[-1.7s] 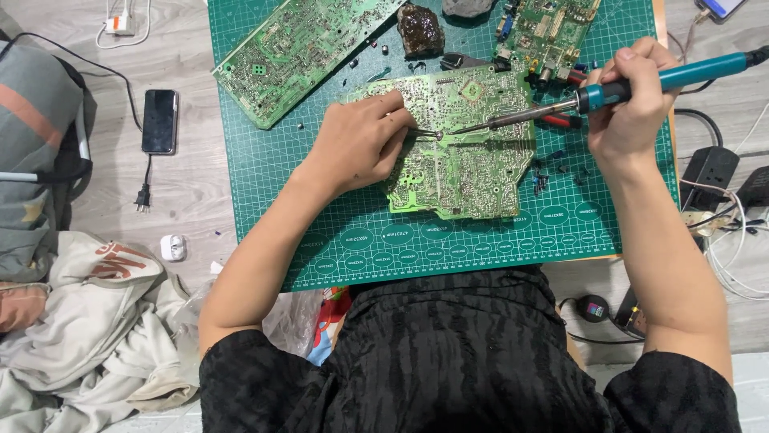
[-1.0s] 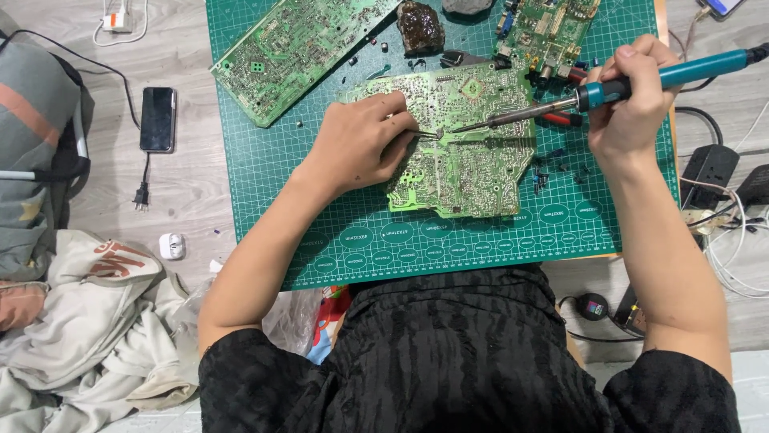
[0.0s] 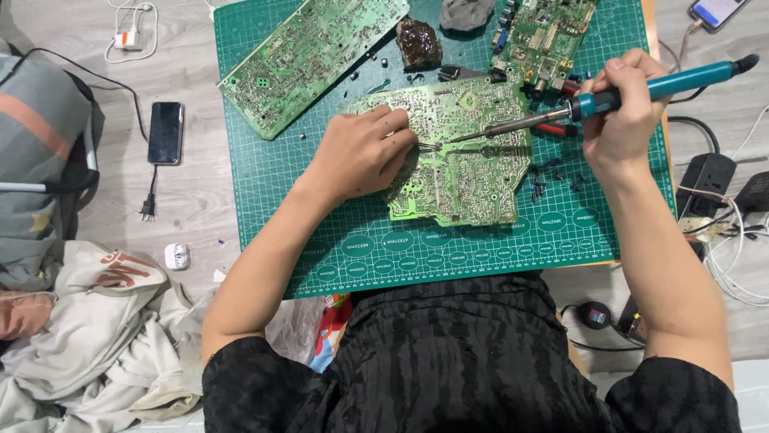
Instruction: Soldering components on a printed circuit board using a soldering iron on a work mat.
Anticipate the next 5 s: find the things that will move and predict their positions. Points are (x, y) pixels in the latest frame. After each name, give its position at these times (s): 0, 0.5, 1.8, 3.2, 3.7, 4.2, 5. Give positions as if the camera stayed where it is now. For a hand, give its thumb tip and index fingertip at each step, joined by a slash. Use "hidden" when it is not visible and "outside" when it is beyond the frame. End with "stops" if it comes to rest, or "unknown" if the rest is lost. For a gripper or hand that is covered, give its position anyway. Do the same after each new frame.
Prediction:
right hand: (618, 65)/(619, 79) (615, 66)/(617, 82) (615, 68)/(616, 83) (613, 69)/(614, 86) (612, 71)/(612, 87) (610, 71)/(609, 89) (601, 71)/(600, 89)

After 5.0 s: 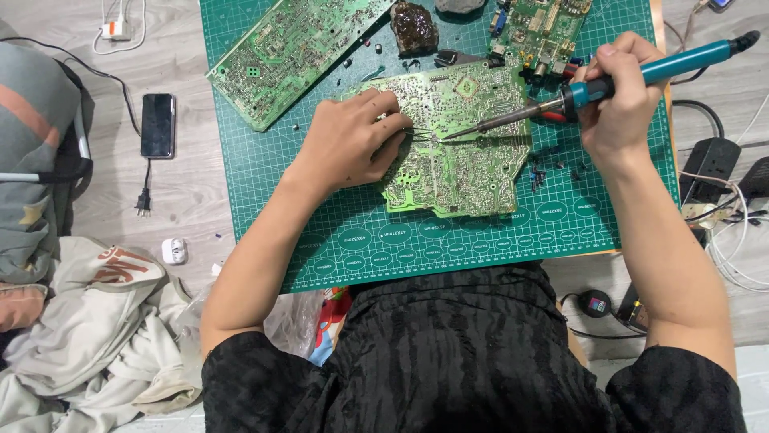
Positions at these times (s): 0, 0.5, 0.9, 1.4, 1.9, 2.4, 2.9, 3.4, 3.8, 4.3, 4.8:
right hand: (609, 50)/(607, 70) (600, 50)/(603, 71) (596, 54)/(598, 73) (595, 49)/(595, 71) (593, 55)/(591, 71) (597, 50)/(599, 74) (595, 52)/(596, 74) stops

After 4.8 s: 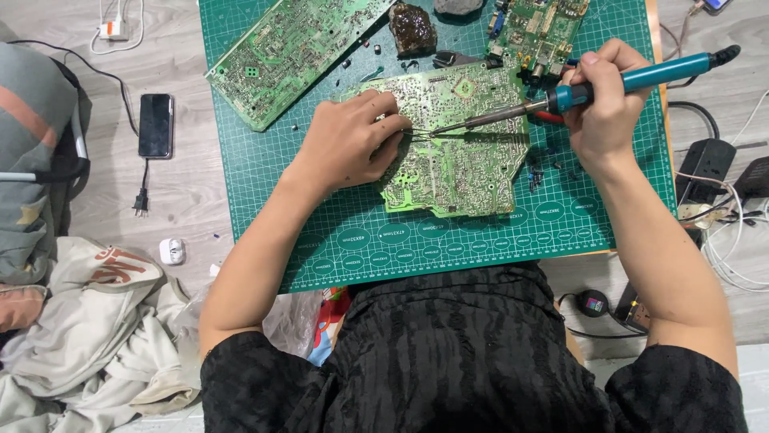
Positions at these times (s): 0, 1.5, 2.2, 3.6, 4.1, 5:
teal-handled soldering iron: (579, 94) (587, 93) (586, 92) (609, 88) (610, 76) (595, 56)
metal tweezers: (406, 130) (406, 131) (407, 131) (411, 127) (413, 119) (234, 21)
left hand: (396, 127)/(402, 122) (398, 128)/(403, 123) (398, 129)/(405, 123) (398, 130)/(397, 120) (398, 126)/(397, 118) (242, 27)/(238, 14)
right hand: (591, 57)/(593, 78) (601, 55)/(602, 77) (600, 54)/(599, 77) (628, 48)/(627, 61) (622, 36)/(624, 50) (607, 15)/(609, 32)

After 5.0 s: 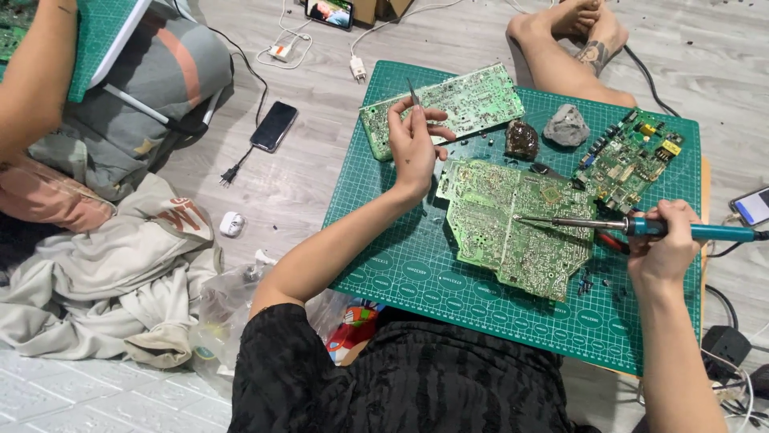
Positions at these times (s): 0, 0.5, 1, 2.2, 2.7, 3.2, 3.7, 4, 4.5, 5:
teal-handled soldering iron: (651, 227) (657, 228) (649, 231) (656, 226) (637, 215) (660, 226) (654, 208) (660, 217) (665, 226) (662, 229)
metal tweezers: (416, 102) (437, 115) (465, 127) (486, 153) (491, 182) (503, 200) (506, 200) (510, 203) (519, 204) (517, 203)
left hand: (420, 108)/(419, 100) (449, 119)/(453, 107) (467, 133)/(474, 122) (488, 157)/(493, 152) (481, 184)/(486, 175) (493, 204)/(499, 190) (502, 202)/(501, 194) (504, 205)/(502, 198) (514, 204)/(513, 198) (512, 204)/(511, 197)
right hand: (666, 204)/(666, 215) (681, 206)/(679, 215) (669, 207)/(669, 217) (680, 205)/(678, 215) (662, 206)/(660, 213) (684, 202)/(685, 207) (682, 178)/(662, 199) (690, 187)/(671, 210) (694, 198)/(676, 220) (691, 201)/(674, 223)

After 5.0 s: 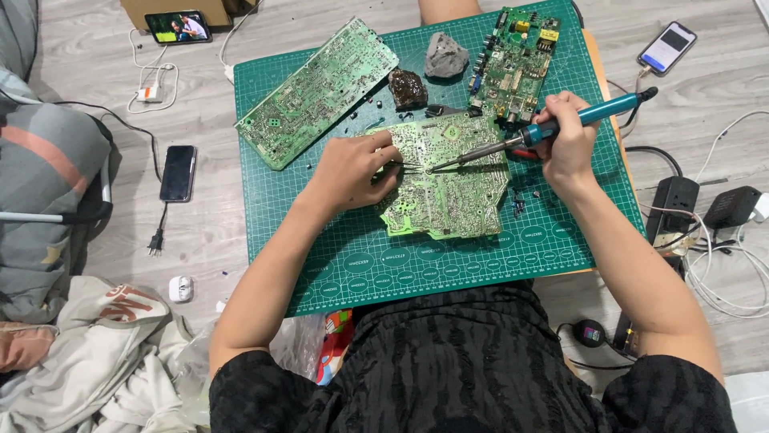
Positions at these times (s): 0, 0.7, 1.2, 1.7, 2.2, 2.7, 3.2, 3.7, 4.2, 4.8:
right hand: (554, 94)/(549, 120) (561, 93)/(553, 119) (560, 93)/(556, 121) (562, 96)/(560, 107) (553, 101)/(553, 116) (551, 102)/(551, 116) stops

